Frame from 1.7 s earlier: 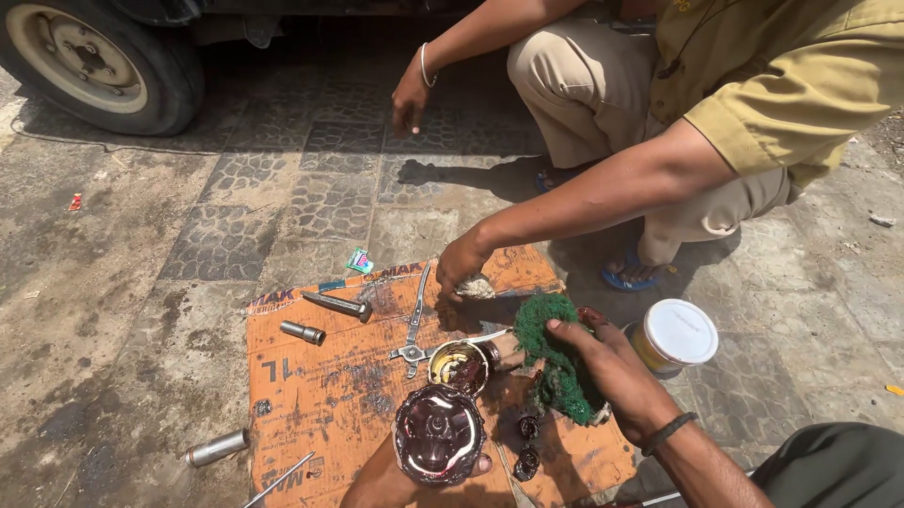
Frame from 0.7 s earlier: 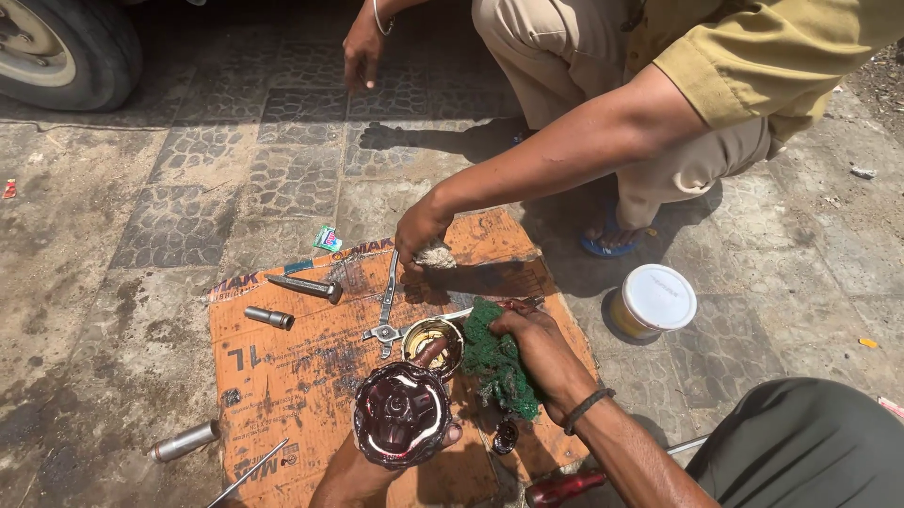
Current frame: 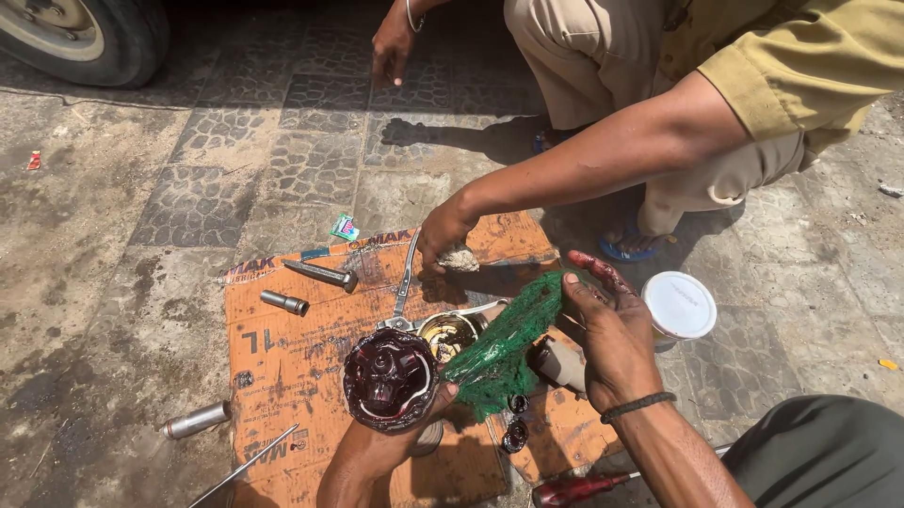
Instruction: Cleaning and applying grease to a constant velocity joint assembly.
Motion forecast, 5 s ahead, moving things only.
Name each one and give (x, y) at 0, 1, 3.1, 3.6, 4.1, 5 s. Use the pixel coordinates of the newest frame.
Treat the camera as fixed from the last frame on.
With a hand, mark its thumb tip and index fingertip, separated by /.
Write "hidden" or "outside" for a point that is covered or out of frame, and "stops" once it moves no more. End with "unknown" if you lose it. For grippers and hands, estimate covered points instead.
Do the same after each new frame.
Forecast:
greasy CV joint axle with rubber boot: (390, 380) (358, 351) (456, 368) hidden hidden (327, 335)
green cotton waste rag: (506, 346) (445, 396) (606, 360) (718, 345) (611, 286) (462, 422)
left hand: (453, 389)/(442, 379) (427, 351)/(419, 344) (441, 402)/(434, 366) unknown
right hand: (565, 282)/(568, 261) (438, 259)/(447, 267) (446, 240)/(439, 251) (428, 232)/(432, 246) (432, 232)/(437, 243) (421, 236)/(429, 243)

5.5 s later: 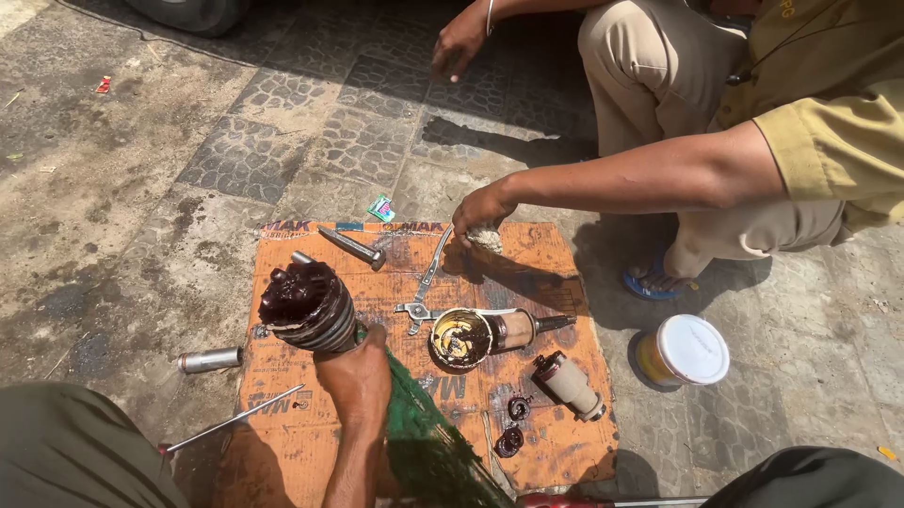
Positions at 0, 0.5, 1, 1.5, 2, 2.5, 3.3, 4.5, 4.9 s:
greasy CV joint axle with rubber boot: (307, 306) (417, 314) (466, 321) (412, 296) (409, 259) (430, 271) (450, 305) (481, 292) (470, 292)
green cotton waste rag: (431, 444) (661, 477) (694, 358) (491, 388) (478, 374) (487, 370) (813, 461) hidden (793, 223)
left hand: (376, 323)/(371, 336) (465, 333)/(450, 315) (489, 340)/(480, 320) (446, 308)/(436, 302) (431, 287)/(430, 291) (455, 301)/(456, 297) (483, 329)/(472, 334) (504, 344)/(483, 332) (510, 331)/(470, 267)
right hand: (465, 239)/(468, 248) (593, 485)/(580, 481) (482, 227)/(485, 236) (480, 220)/(472, 226) (465, 222)/(468, 228) (466, 223)/(472, 231) (481, 233)/(475, 240) (475, 232)/(481, 238) (490, 233)/(495, 241)

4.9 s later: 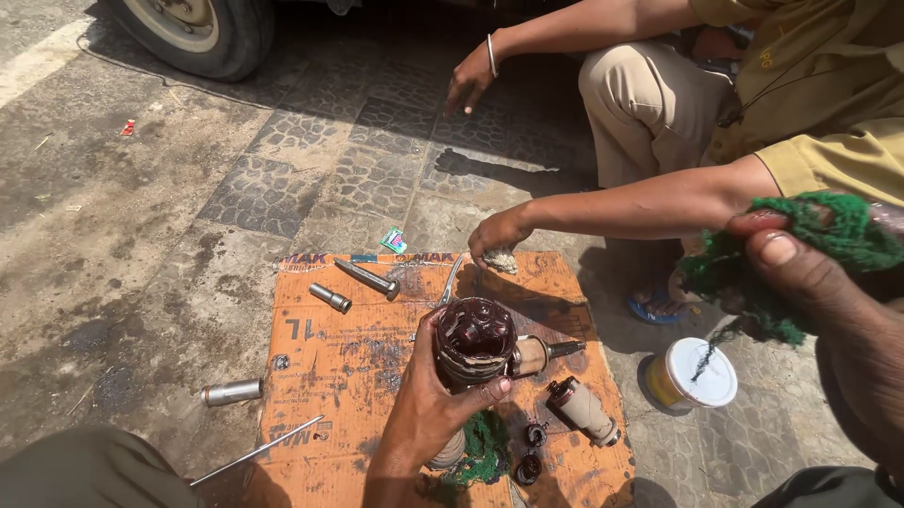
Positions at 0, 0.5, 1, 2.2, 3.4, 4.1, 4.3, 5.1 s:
greasy CV joint axle with rubber boot: (475, 343) (468, 342) (431, 320) (464, 320) (487, 334) (490, 339) (464, 324) (509, 330)
green cotton waste rag: (791, 261) (552, 351) (500, 356) (516, 337) hidden (500, 398) (503, 397) (518, 393)
left hand: (517, 385)/(473, 315) (524, 391)/(494, 335) (483, 355)/(465, 339) (497, 359)/(457, 301) (508, 358)/(490, 322) (516, 359)/(496, 329) (494, 344)/(472, 324) (526, 350)/(494, 314)
right hand: (489, 273)/(494, 281) (561, 351)/(540, 334) (513, 370)/(513, 350) (503, 337)/(511, 336) (510, 363)/(515, 330) (493, 420)/(483, 346) (500, 436)/(476, 349) (517, 416)/(506, 361)

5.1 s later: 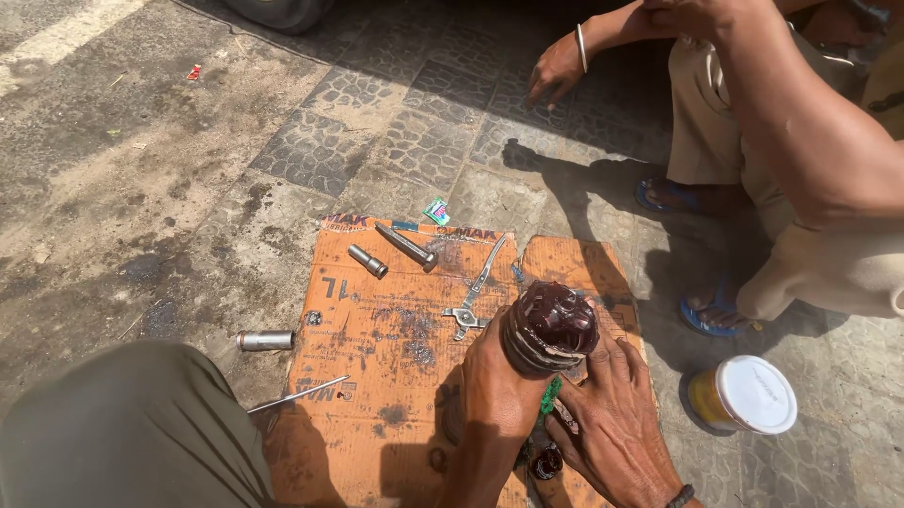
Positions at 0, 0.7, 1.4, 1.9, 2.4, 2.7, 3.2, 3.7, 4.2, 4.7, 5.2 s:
greasy CV joint axle with rubber boot: (549, 329) (541, 335) (515, 323) (497, 304) (514, 319) (524, 332) (523, 329) (539, 305) (544, 305) (538, 311) (542, 315)
green cotton waste rag: (551, 395) (547, 390) (541, 387) (525, 375) (651, 307) (561, 283) (550, 313) (567, 279) (587, 282) (567, 289) (561, 297)
left hand: (566, 352)/(536, 309) (560, 362)/(535, 325) (556, 351)/(543, 326) (533, 331)/(522, 317) (559, 361)/(511, 280) (569, 369)/(534, 299) (546, 381)/(524, 295) (570, 351)/(539, 280) (570, 353)/(546, 288) (567, 361)/(551, 296) (576, 368)/(556, 302)
right hand: (547, 419)/(542, 360) (548, 449)/(551, 458) (593, 364)/(543, 324) (548, 363)/(542, 328) (675, 337)/(668, 276) (562, 337)/(564, 275) (552, 337)/(546, 278) (563, 300)/(566, 242) (593, 269)/(588, 250) (578, 309)/(573, 262) (582, 314)/(564, 274)

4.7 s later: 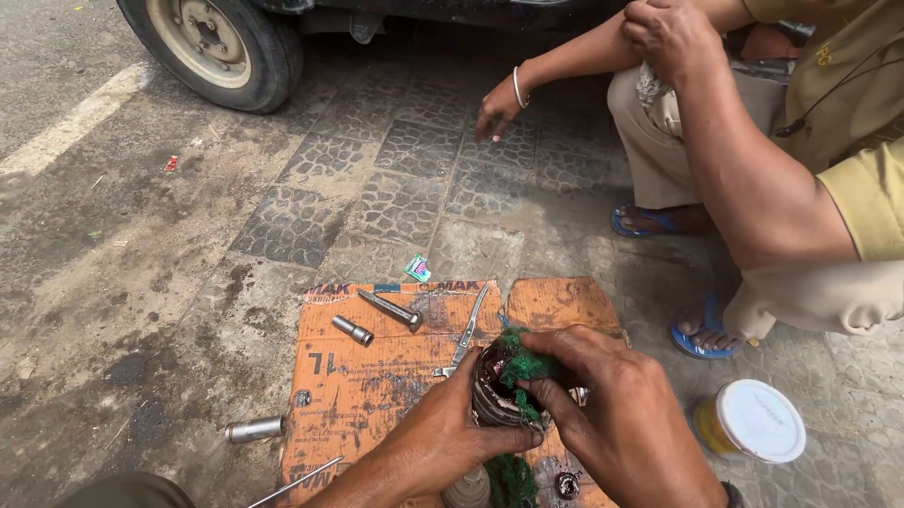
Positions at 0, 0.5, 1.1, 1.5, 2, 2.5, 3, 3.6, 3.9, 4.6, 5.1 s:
greasy CV joint axle with rubber boot: (504, 387) (508, 391) (529, 410) (527, 445) (533, 444) (510, 443) (517, 444) (518, 420) (506, 423) (503, 436) (514, 449)
green cotton waste rag: (524, 367) (518, 378) (521, 395) (523, 439) (531, 427) (529, 421) (529, 412) (647, 377) (530, 407) (513, 413) (541, 407)
left hand: (536, 443)/(517, 365) (545, 451)/(524, 370) (550, 479)/(527, 374) (549, 497)/(529, 395) outside/(535, 416) outside/(515, 401) outside/(526, 412) (512, 505)/(508, 380) (508, 503)/(507, 380) outside/(510, 392) outside/(518, 411)
right hand: (537, 388)/(526, 338) (541, 393)/(518, 353) (550, 388)/(540, 349) (553, 458)/(505, 408) (534, 441)/(517, 394) (555, 422)/(518, 363) (528, 432)/(525, 389) (646, 368)/(658, 331) (546, 424)/(535, 379) (529, 423)/(521, 378) (568, 413)/(540, 370)

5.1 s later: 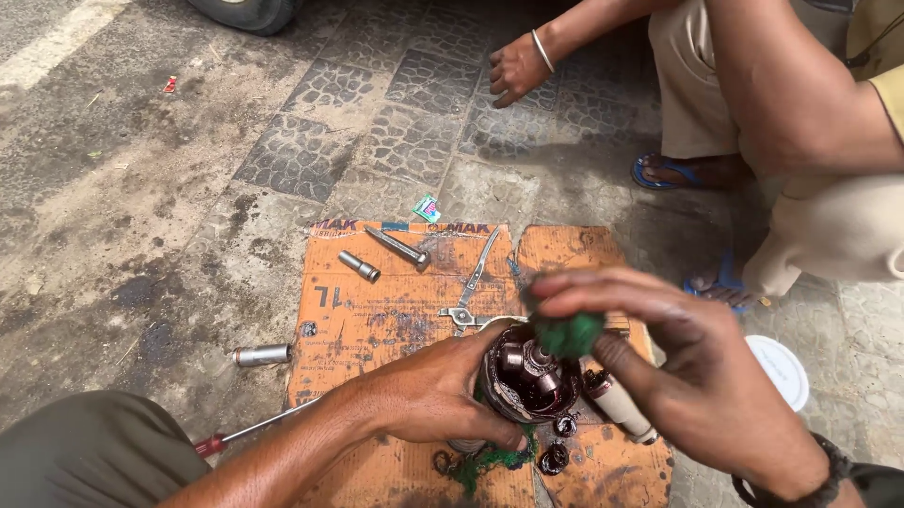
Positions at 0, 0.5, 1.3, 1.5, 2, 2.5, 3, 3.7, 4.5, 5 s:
greasy CV joint axle with rubber boot: (528, 374) (526, 385) (521, 366) (511, 342) (499, 332) (515, 355) (509, 334) (546, 361) (546, 330) (551, 362)
green cotton waste rag: (568, 327) (559, 362) (615, 325) (653, 368) (630, 298) (559, 328) (632, 368) (601, 342) (611, 348) (619, 328)
left hand: (514, 451)/(533, 340) (512, 465)/(538, 356) (517, 442)/(533, 341) (515, 417)/(516, 314) (521, 407)/(492, 288) (540, 419)/(519, 334) (537, 396)/(512, 314) (570, 418)/(556, 327) (559, 390)/(517, 285) (573, 424)/(554, 332)
right hand: (594, 335)/(571, 290) (583, 387)/(527, 344) (610, 326)/(595, 287) (653, 375)/(622, 339) (636, 310)/(622, 271) (553, 327)/(561, 307) (623, 363)/(617, 350) (591, 343)/(585, 325) (609, 339)/(602, 321) (615, 327)/(606, 300)

